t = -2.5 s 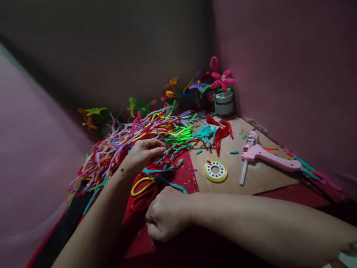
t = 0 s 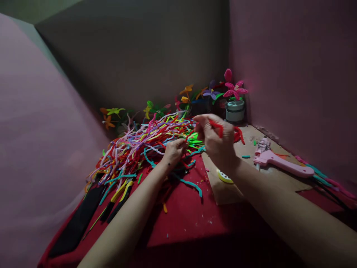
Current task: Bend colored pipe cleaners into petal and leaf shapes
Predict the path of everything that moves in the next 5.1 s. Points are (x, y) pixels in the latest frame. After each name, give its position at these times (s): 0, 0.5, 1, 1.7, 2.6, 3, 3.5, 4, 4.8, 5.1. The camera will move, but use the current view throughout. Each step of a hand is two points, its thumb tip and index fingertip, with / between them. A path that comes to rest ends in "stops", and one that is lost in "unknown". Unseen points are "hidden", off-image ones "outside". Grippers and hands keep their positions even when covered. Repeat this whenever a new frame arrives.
red pipe cleaner: (205, 121) (179, 136) (167, 148) (172, 153) (173, 153) (172, 151) (176, 152) (175, 147) (172, 158) (170, 153)
left hand: (188, 145)/(188, 149) (170, 141)/(173, 134) (143, 145)/(150, 145) (149, 146)/(153, 145) (164, 152)/(166, 157) (162, 153)/(162, 150) (169, 156)/(171, 155) (162, 153)/(166, 151) (176, 160)/(176, 161) (177, 160)/(176, 161)
right hand: (202, 119)/(192, 123) (198, 119)/(191, 130) (194, 127)/(189, 141) (198, 133)/(195, 145) (182, 145)/(182, 149) (187, 143)/(187, 144) (191, 141)/(189, 144) (190, 139)/(190, 139) (177, 153)/(180, 152) (174, 159)/(179, 158)

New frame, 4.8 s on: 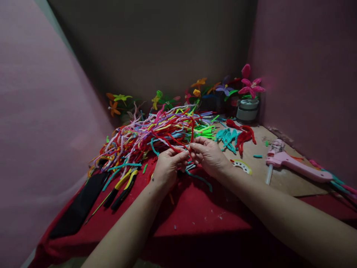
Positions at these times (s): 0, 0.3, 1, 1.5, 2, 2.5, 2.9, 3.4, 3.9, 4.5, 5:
red pipe cleaner: (185, 150) (183, 144) (185, 141) (180, 144) (178, 145) (175, 145) (178, 144) (181, 146) (182, 146) stops
left hand: (189, 151)/(187, 153) (190, 152)/(189, 153) (192, 154)/(190, 147) (187, 149)/(188, 151) (184, 147)/(182, 154) (179, 144)/(177, 153) (184, 148)/(182, 150) (185, 149)/(180, 151) (185, 149)/(183, 151) (186, 151)/(185, 153) (182, 158)/(185, 160)
right hand: (190, 144)/(193, 144) (187, 151)/(191, 150) (187, 155)/(191, 152) (187, 155)/(192, 153) (184, 159)/(187, 169) (186, 159)/(191, 170) (185, 156)/(187, 159) (185, 159)/(186, 160) (185, 159)/(185, 161) (187, 156)/(189, 159) (188, 162)/(193, 165)

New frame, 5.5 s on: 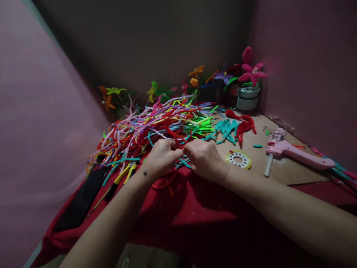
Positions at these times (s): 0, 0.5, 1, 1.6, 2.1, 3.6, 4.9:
left hand: (181, 153)/(177, 157) (175, 147)/(176, 146) (182, 144)/(178, 150) (179, 147)/(180, 148) (177, 146)/(175, 152) (177, 153)/(173, 159) (183, 143)/(182, 146)
right hand: (188, 152)/(185, 155) (183, 148)/(182, 151) (185, 148)/(186, 155) (185, 148)/(185, 151) (183, 143)/(182, 145) (184, 159)/(189, 166) (182, 144)/(182, 152)

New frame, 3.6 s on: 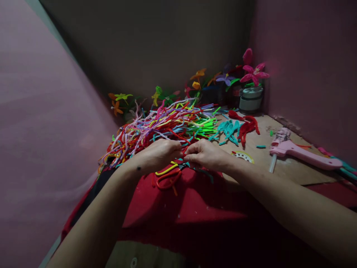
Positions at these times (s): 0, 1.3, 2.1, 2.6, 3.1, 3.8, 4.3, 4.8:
red pipe cleaner: (184, 153) (184, 142) (185, 144) (186, 142) (187, 150) (183, 145) (192, 140) (202, 135)
left hand: (180, 154)/(176, 159) (185, 145)/(184, 147) (186, 146)/(182, 147) (187, 142)/(184, 145) (186, 144)/(184, 143) (183, 139)/(183, 143) (195, 150)/(193, 152) (189, 153)/(187, 152)
right hand: (186, 160)/(191, 166) (184, 146)/(185, 153) (185, 146)/(186, 152) (185, 144)/(185, 151) (185, 150)/(184, 151) (182, 145)/(185, 146) (190, 143)/(194, 143) (200, 133)/(203, 130)

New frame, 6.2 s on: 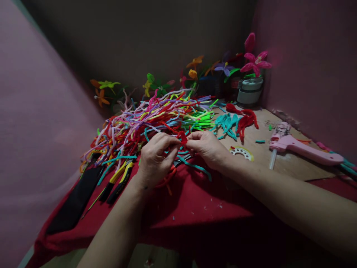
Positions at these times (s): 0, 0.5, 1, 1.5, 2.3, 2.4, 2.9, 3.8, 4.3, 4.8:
left hand: (178, 147)/(182, 146) (180, 146)/(181, 145) (180, 149)/(181, 150) (181, 150)/(181, 151) (183, 148)/(185, 150) (183, 148)/(184, 151) (182, 152)/(183, 155) (187, 150)/(178, 151) (186, 149)/(179, 156) (183, 162)/(175, 171)

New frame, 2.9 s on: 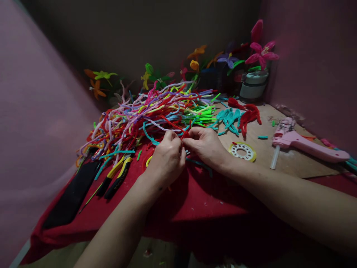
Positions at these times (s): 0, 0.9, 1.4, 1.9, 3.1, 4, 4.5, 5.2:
red pipe cleaner: (185, 136) (184, 135) (184, 134) (185, 138) (187, 139) (180, 131) (182, 130) (185, 131)
left hand: (182, 147)/(184, 150) (187, 145)/(178, 146) (186, 144)/(180, 151) (183, 157)/(175, 166) (187, 144)/(185, 147) (181, 141)/(178, 141) (184, 140)/(180, 138) (189, 142)/(182, 138)
right hand: (186, 141)/(189, 145) (186, 139)/(186, 142) (184, 137)/(190, 139) (183, 139)/(187, 141) (186, 129)/(190, 136) (183, 132)/(188, 134) (182, 133)/(188, 135) (183, 136)/(189, 142)

